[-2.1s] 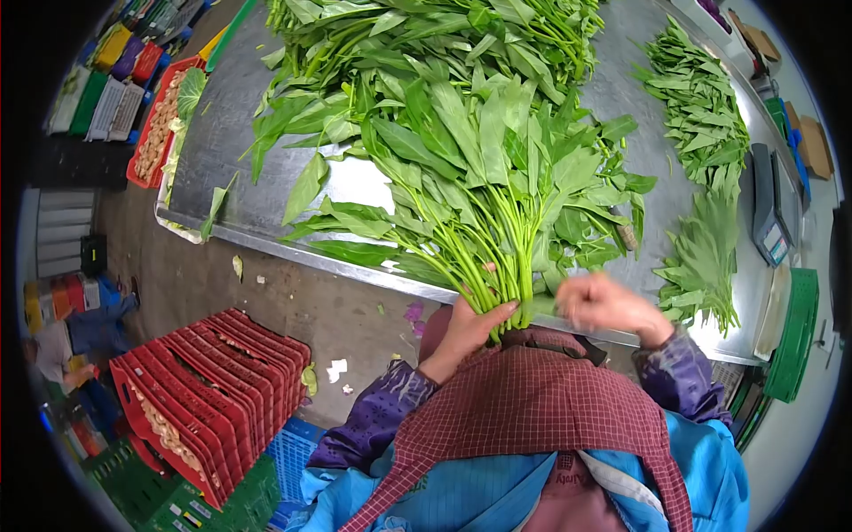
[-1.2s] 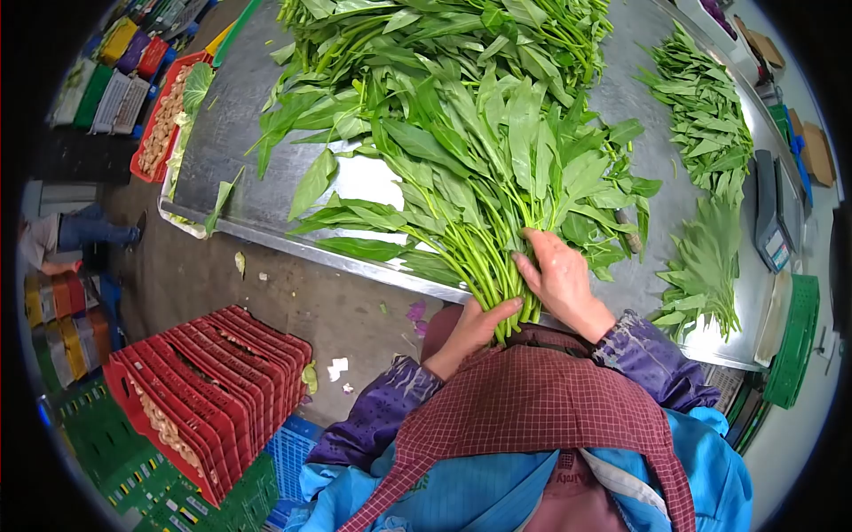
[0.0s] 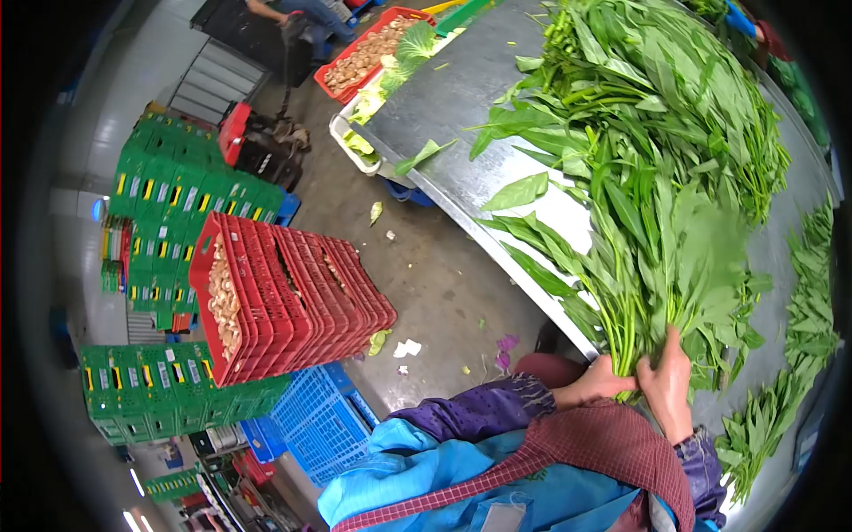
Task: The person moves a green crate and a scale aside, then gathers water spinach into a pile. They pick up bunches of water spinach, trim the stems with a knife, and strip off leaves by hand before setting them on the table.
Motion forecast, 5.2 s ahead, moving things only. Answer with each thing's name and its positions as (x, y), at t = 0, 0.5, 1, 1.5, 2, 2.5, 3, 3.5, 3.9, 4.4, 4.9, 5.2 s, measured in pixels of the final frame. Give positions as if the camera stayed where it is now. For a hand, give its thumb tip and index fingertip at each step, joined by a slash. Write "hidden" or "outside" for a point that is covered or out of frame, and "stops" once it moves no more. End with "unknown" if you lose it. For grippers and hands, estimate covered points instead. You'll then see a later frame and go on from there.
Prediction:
bunch of water spinach: (642, 273) (632, 259) (658, 284) (671, 285) (656, 288) (651, 292) (640, 293) (641, 288) (636, 288) (632, 279) (623, 257) (630, 249)
left hand: (638, 383)/(641, 360) (644, 387)/(652, 373) (625, 403)/(648, 384) (643, 384)/(653, 362) (628, 401)/(641, 369) (624, 398)/(634, 381) (623, 385)/(627, 373) (630, 395)/(637, 372) (629, 394)/(637, 368) (625, 387)/(634, 372) (621, 357)/(631, 338) (624, 354)/(630, 333)
right hand: (649, 359)/(666, 328) (652, 354)/(659, 344) (635, 397)/(642, 388) (718, 365)/(728, 359) (732, 333)/(732, 326) (694, 358)/(690, 365) (659, 426)/(661, 420) (664, 362)/(674, 346) (661, 350)/(655, 353) (655, 440)/(658, 435) (639, 389)/(673, 337) (636, 379)/(660, 347)

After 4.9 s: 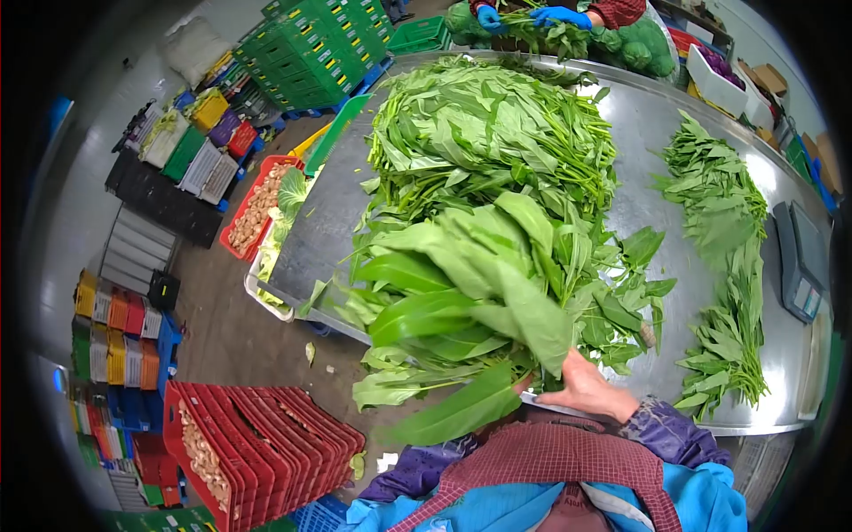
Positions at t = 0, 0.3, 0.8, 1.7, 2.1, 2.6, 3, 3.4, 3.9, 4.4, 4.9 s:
bunch of water spinach: (477, 306) (481, 296) (486, 292) (511, 297) (449, 286) (498, 306) (497, 312) (478, 300) (480, 299) (507, 255) (530, 294)
left hand: (524, 377)/(524, 359) (527, 374)/(525, 356) (524, 364)/(514, 349) (517, 362)/(504, 360) (463, 338)/(452, 326) (427, 314)/(422, 291) (421, 318)/(418, 292) (420, 321)/(411, 303) (429, 320)/(416, 299) (533, 349)/(534, 324) (571, 401)/(573, 383)
right hand: (543, 392)/(549, 340) (533, 387)/(543, 353) (554, 348)/(551, 335) (565, 324)/(576, 322) (611, 349)/(623, 341) (604, 351)/(610, 342) (627, 338)/(633, 334) (627, 324)/(641, 323) (600, 338)/(604, 333) (527, 356)/(524, 332) (558, 390)/(546, 365)

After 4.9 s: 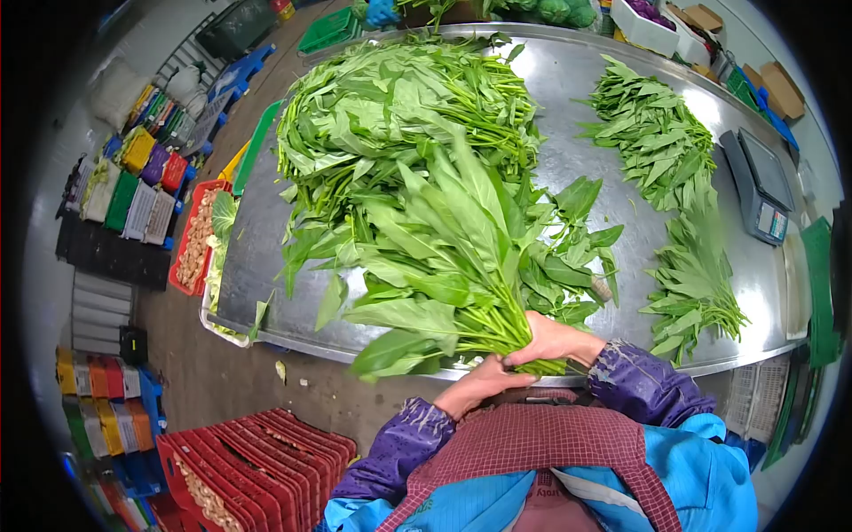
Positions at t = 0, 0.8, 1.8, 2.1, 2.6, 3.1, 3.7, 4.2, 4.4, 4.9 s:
bunch of water spinach: (459, 273) (483, 278) (481, 309) (486, 301) (655, 312) (698, 303) (693, 303) (704, 292) (699, 294) (682, 301)
left hand: (528, 375)/(527, 355) (429, 319)/(444, 302) (430, 308)/(445, 291) (429, 301)/(445, 286) (560, 291)/(573, 289) (585, 300)/(584, 297) (582, 305)/(581, 303) (685, 253)/(689, 245) (682, 252)/(687, 247) (620, 241)/(621, 242)
right hand: (508, 368)/(491, 344) (537, 341)/(533, 323) (564, 302)/(549, 278) (568, 306)/(554, 284) (713, 361)/(705, 335) (731, 347)/(736, 322) (715, 342)/(718, 339) (715, 315)/(731, 297) (709, 316)/(724, 296) (713, 315)/(724, 297)

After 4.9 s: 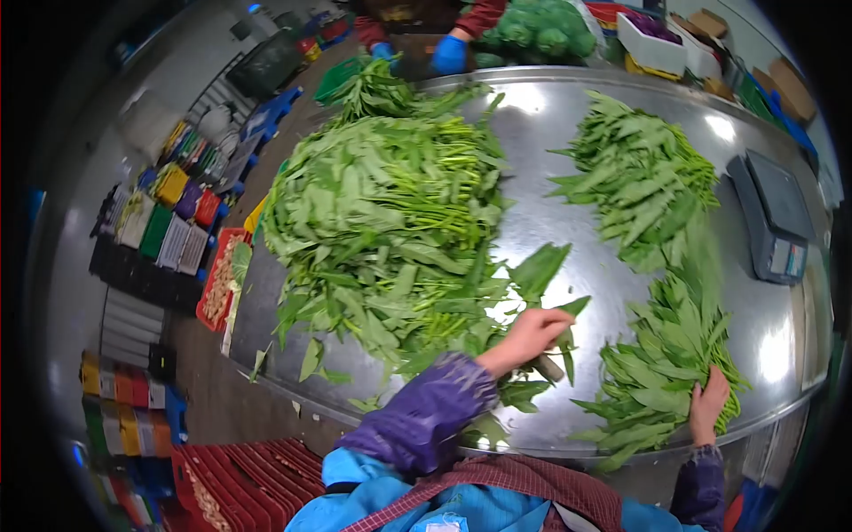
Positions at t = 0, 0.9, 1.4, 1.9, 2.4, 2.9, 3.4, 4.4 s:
bunch of water spinach: (666, 372) (636, 381) stops
bunch of water spinach: (399, 180) (337, 189) (281, 191) (225, 275) (360, 356) (361, 355) (361, 350) (369, 359)
curved knife with wooden handle: (538, 359) (538, 359) (538, 359) (538, 359) (538, 359) (538, 359) (538, 359) (460, 360)
left hand: (561, 324)/(567, 323) (333, 365)/(334, 352) (334, 369)/(337, 355) (288, 353)/(307, 328) (346, 428)/(340, 396) (372, 425)/(382, 393) (408, 397)/(429, 390) (417, 357)/(415, 348)
right hand: (701, 387)/(715, 367) (425, 221)/(415, 185) (345, 189)/(345, 153) (289, 364)/(308, 334) (424, 403)/(418, 407) (424, 411)/(419, 413) (416, 427)/(433, 411) (467, 387)/(479, 371)

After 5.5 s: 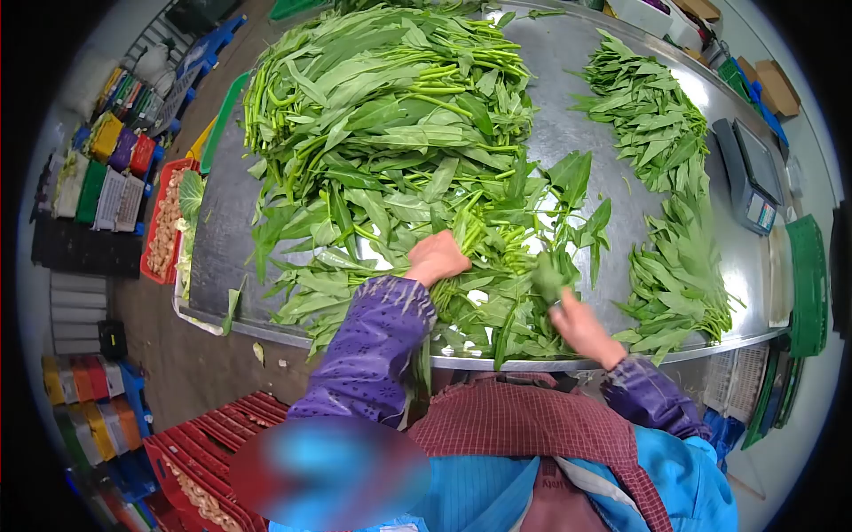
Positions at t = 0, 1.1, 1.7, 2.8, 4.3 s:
bunch of water spinach: (406, 273) (456, 289) (389, 282) (412, 305) (387, 345)
curved knife with wooden handle: (550, 286) (600, 250) stops
left hand: (462, 261)/(445, 250) (483, 331)/(471, 303) (348, 312)/(374, 251) (362, 354)/(393, 299) (359, 349)/(398, 306)
right hand: (555, 307)/(562, 291) (460, 270)/(479, 244) (485, 348)/(484, 332) (461, 326)/(471, 331) (444, 283)/(435, 266)

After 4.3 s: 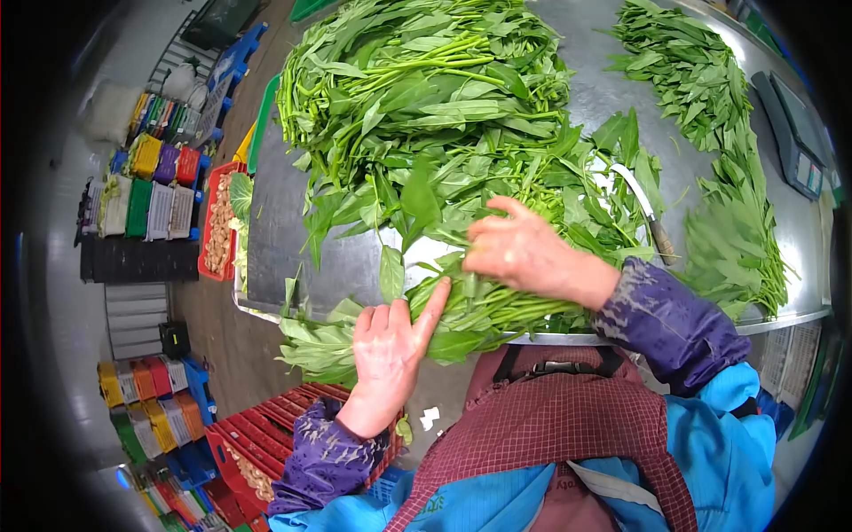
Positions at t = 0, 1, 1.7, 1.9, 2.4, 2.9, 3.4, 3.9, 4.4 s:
bunch of water spinach: (433, 319) (437, 318) (431, 314) (441, 314) (443, 312) (430, 307) (429, 306) (427, 310) (406, 323)
left hand: (406, 325)/(442, 280) (392, 329)/(426, 281) (406, 325)/(442, 292) (420, 330)/(459, 300) (411, 333)/(449, 300) (390, 342)/(383, 295) (414, 355)/(402, 318) (408, 362)/(401, 321) (397, 377)/(406, 355)
right hand: (488, 254)/(476, 237) (503, 278)/(508, 272) (481, 285)/(484, 261) (499, 260)/(508, 250) (559, 180)/(549, 177) (593, 217)/(585, 217) (574, 163)/(568, 158) (567, 161)/(561, 168) (504, 280)/(492, 245)

